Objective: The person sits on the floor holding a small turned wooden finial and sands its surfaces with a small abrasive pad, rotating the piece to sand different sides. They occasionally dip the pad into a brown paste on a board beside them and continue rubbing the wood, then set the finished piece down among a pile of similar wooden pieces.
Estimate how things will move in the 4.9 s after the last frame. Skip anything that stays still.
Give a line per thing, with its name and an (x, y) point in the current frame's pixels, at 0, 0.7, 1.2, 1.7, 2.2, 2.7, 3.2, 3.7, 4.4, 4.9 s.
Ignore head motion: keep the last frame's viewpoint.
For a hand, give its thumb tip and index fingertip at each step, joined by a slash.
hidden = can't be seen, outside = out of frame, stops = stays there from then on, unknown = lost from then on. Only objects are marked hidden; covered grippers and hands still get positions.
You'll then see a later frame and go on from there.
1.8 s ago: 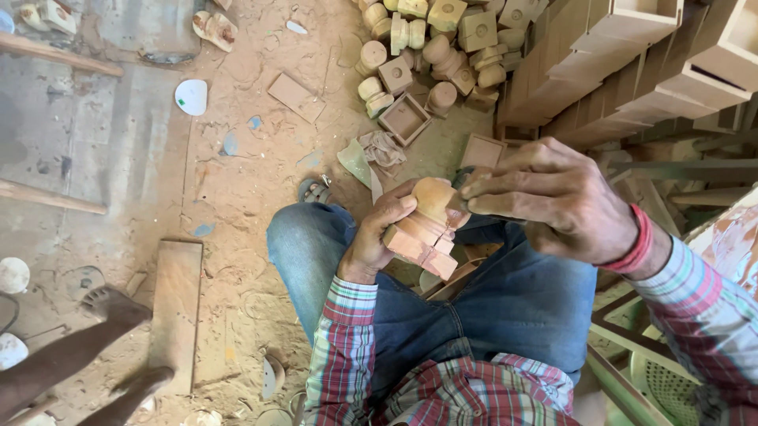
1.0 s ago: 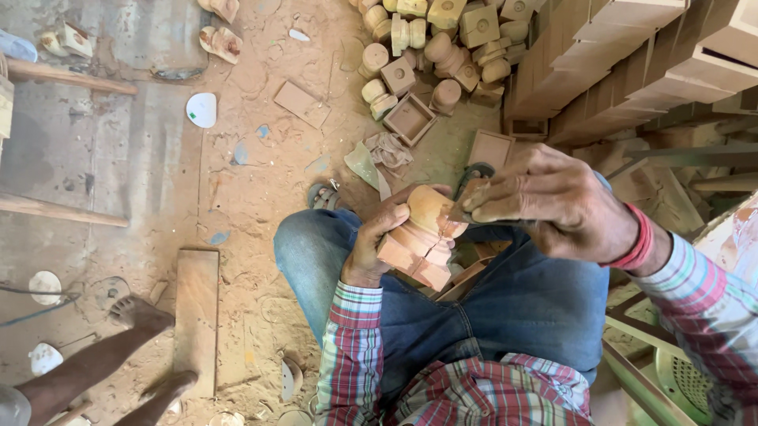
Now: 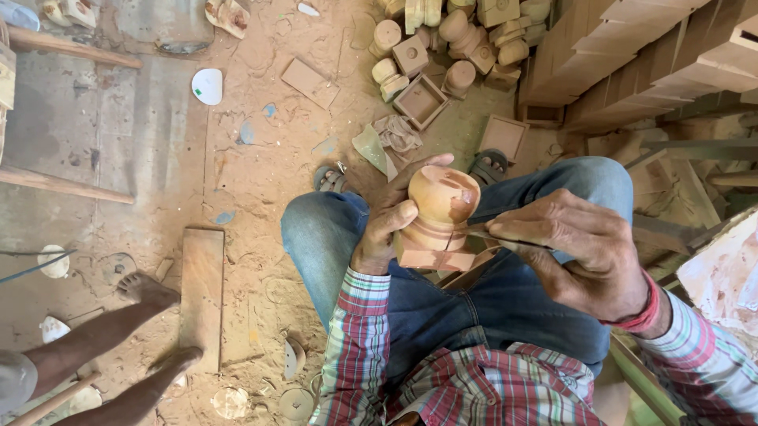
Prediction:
tan wooden finial with brown patches: (439, 218) (428, 209) (411, 196) (389, 184) (385, 185) (390, 186) (404, 190) (403, 193) (397, 203) (394, 208)
flat metal scraper pad: (497, 233) (480, 258) (477, 223) (452, 220) (432, 223) (464, 208) (426, 193) (442, 189) (432, 203) (437, 200)
left hand: (411, 208)/(446, 158) (402, 188)/(436, 161) (382, 186)/(401, 138) (359, 181)/(373, 129) (354, 185)/(367, 129) (356, 181)/(376, 130) (379, 175)/(406, 140) (368, 175)/(405, 145) (362, 185)/(398, 157) (361, 187)/(400, 158)
right hand: (519, 247)/(506, 229) (487, 255)/(476, 244) (506, 242)/(501, 226) (460, 239)/(443, 226) (435, 248)/(413, 231) (517, 236)/(469, 227) (456, 241)/(421, 229) (475, 243)/(447, 228) (450, 253)/(429, 242) (471, 248)/(445, 237)

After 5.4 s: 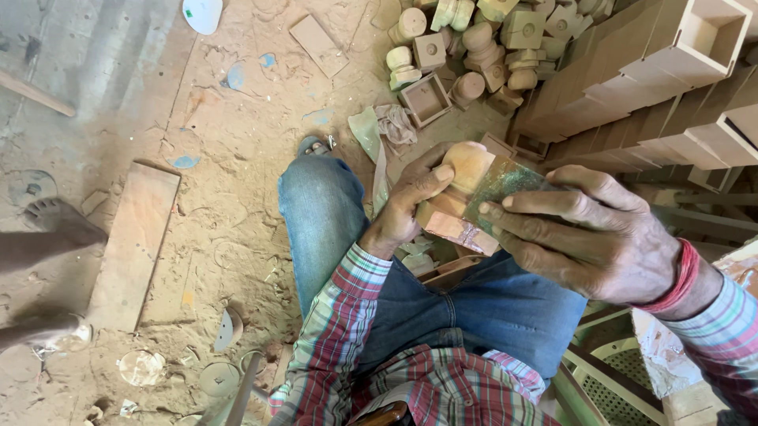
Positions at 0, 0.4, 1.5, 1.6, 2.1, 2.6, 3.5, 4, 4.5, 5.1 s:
flat metal scraper pad: (507, 195) (512, 200) (533, 243) (539, 240) (502, 237) (536, 246) (527, 223) (521, 227) (518, 233) (508, 225)
left hand: (443, 171)/(476, 153) (442, 172)/(474, 151) (443, 192)/(467, 135) (445, 195)/(466, 135) (455, 191)/(468, 134) (445, 189)/(467, 133) (450, 194)/(468, 135) (446, 204)/(463, 136) stops
right hand: (524, 254)/(511, 243) (529, 256)/(511, 239) (562, 250)/(554, 238) (554, 251)/(555, 232) (542, 261)/(514, 234) (575, 257)/(548, 244) (537, 256)/(530, 236) (553, 252)/(531, 232) (575, 241)/(538, 233) (554, 247)/(525, 221)

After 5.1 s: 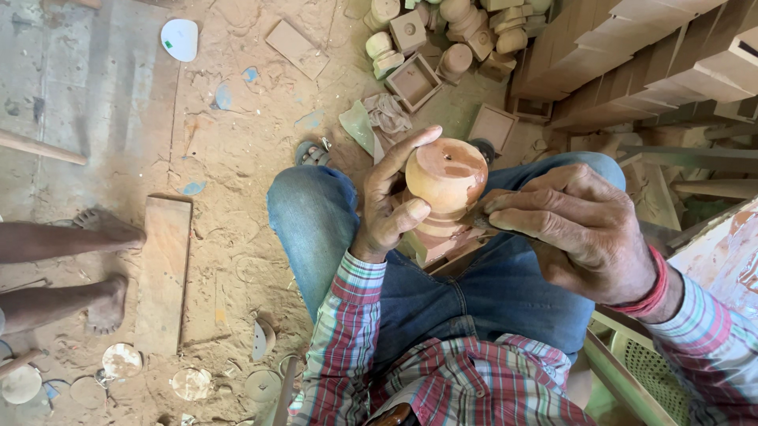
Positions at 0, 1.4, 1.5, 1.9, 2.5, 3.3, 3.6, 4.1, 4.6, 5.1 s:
tan wooden finial with brown patches: (445, 195) (414, 198) (416, 199) (419, 197) (417, 197) (428, 207) (429, 205) (431, 211) (426, 211) (424, 210)
flat metal scraper pad: (488, 214) (492, 208) (484, 217) (466, 218) (459, 215) (486, 218) (465, 221) (483, 229) (491, 237) (474, 230)
left hand: (423, 204)/(429, 130) (374, 178)/(431, 137) (377, 180)/(427, 135) (377, 186)/(422, 135) (377, 185)/(418, 134) (392, 197)/(430, 145) (395, 194)/(427, 142) (399, 201)/(430, 147) (395, 203)/(424, 149) (391, 202)/(418, 146)
right hand: (541, 229)/(501, 209) (529, 220)/(504, 208) (516, 230)/(492, 217) (502, 238)/(477, 222) (497, 256)/(460, 222) (516, 219)/(497, 214) (505, 235)/(478, 216) (507, 224)/(491, 221) (503, 236)/(485, 227) (497, 238)/(476, 217)

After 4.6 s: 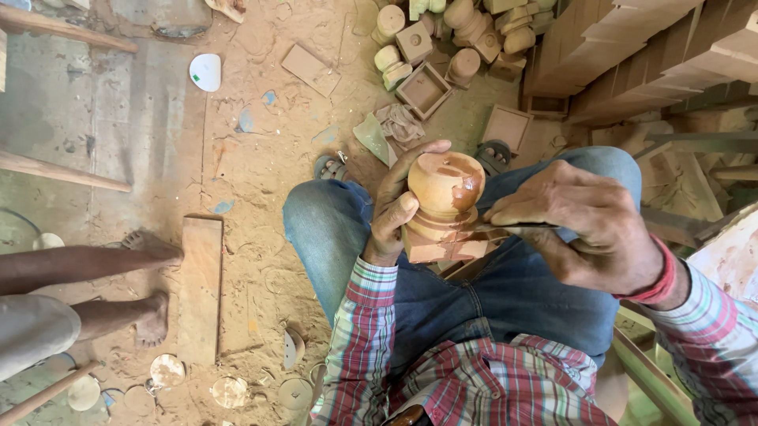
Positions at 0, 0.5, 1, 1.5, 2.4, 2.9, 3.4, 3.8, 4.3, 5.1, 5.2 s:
tan wooden finial with brown patches: (444, 206) (442, 205) (422, 156) (388, 146) (427, 156) (310, 103) hidden hidden hidden hidden hidden
flat metal scraper pad: (512, 227) (493, 221) (566, 148) (520, 124) (494, 102) (470, 91) (470, 78) (485, 97) (507, 114) (495, 108) (494, 105)
pale yellow wooden finial: (392, 66) (392, 66) (392, 66) (392, 66) (392, 66) (392, 66) (392, 66) (392, 66) outside outside outside
left hand: (412, 198)/(439, 145) (408, 197)/(433, 142) (384, 146)/(407, 126) (355, 143)/(375, 124) (440, 187)/(427, 170) (336, 90)/(292, 80) unknown
right hand: (525, 226)/(504, 217) (519, 228)/(494, 207) (565, 149)/(567, 141) (522, 106)/(524, 94) (497, 75)/(501, 65) (473, 66)/(475, 56) (475, 64)/(474, 58) (493, 92)/(494, 86) (517, 112)/(516, 112) (506, 108)/(505, 105) (504, 104)/(504, 100)

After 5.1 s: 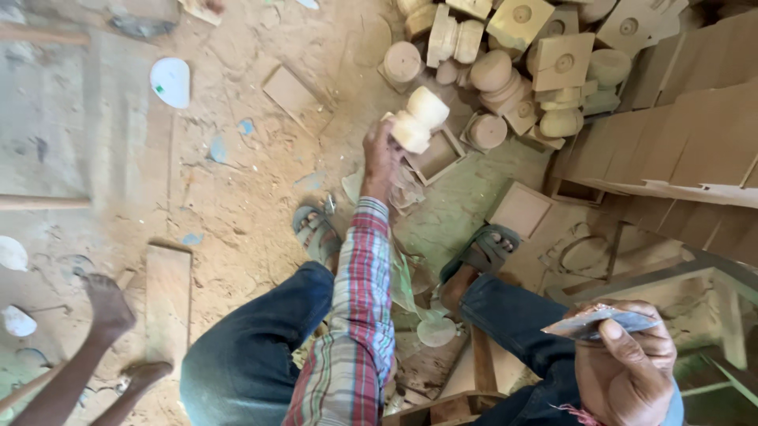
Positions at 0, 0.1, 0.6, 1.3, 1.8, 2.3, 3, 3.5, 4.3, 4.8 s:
flat metal scraper pad: (598, 322) (599, 324) (626, 372) outside outside outside outside outside outside outside
pale yellow wooden finial: (417, 120) (406, 123) (411, 163) (422, 342) (464, 350) (450, 340) (447, 359) (449, 359) (445, 360) (432, 389)
left hand: (398, 98)/(396, 90) (386, 92)/(394, 94) (384, 171)/(449, 148) outside outside outside outside outside outside outside
right hand: (616, 334)/(615, 325) (616, 333)/(616, 324) (640, 368)/(646, 369) outside outside outside outside outside outside outside

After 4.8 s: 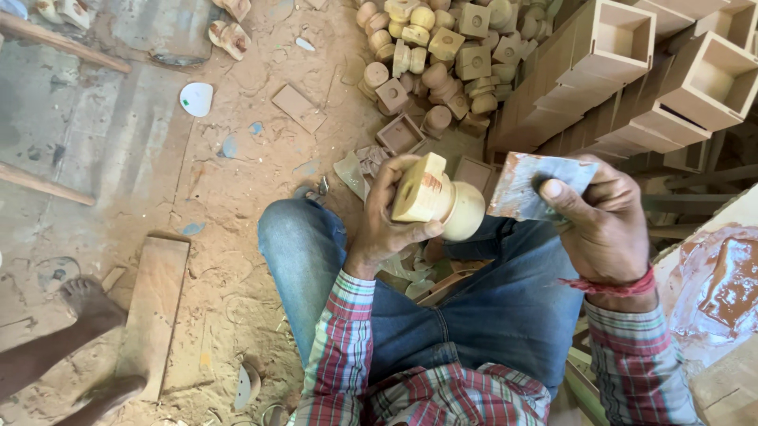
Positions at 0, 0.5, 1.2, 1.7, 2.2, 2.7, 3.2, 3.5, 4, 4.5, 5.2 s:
flat metal scraper pad: (540, 187) (502, 229) (460, 268) (455, 267) (467, 266) (452, 266) (462, 252) (452, 240) (465, 223) (492, 227) (443, 269)
pale yellow wooden finial: (436, 199) (434, 234) (424, 245) (422, 250) (422, 251) (418, 252) (418, 255) (416, 260) (416, 259) (419, 258) (411, 246)
left hand: (441, 230)/(420, 158) (385, 228)/(448, 185) (396, 219)/(452, 206) (395, 215)/(453, 215) (393, 214)/(451, 214) (392, 210)/(450, 217) (395, 213)/(453, 217) (402, 215)/(453, 216) (403, 215)/(454, 225) (405, 217)/(452, 226) (389, 217)/(436, 206)
right hand: (548, 189)/(552, 186) (525, 238)/(520, 228) (484, 308)/(472, 284) (486, 299)/(470, 278) (510, 293)/(488, 277) (490, 283)/(467, 276) (492, 279)/(482, 265) (484, 269)/(462, 254) (505, 236)/(480, 239) (525, 245)/(500, 245) (492, 302)/(455, 272)

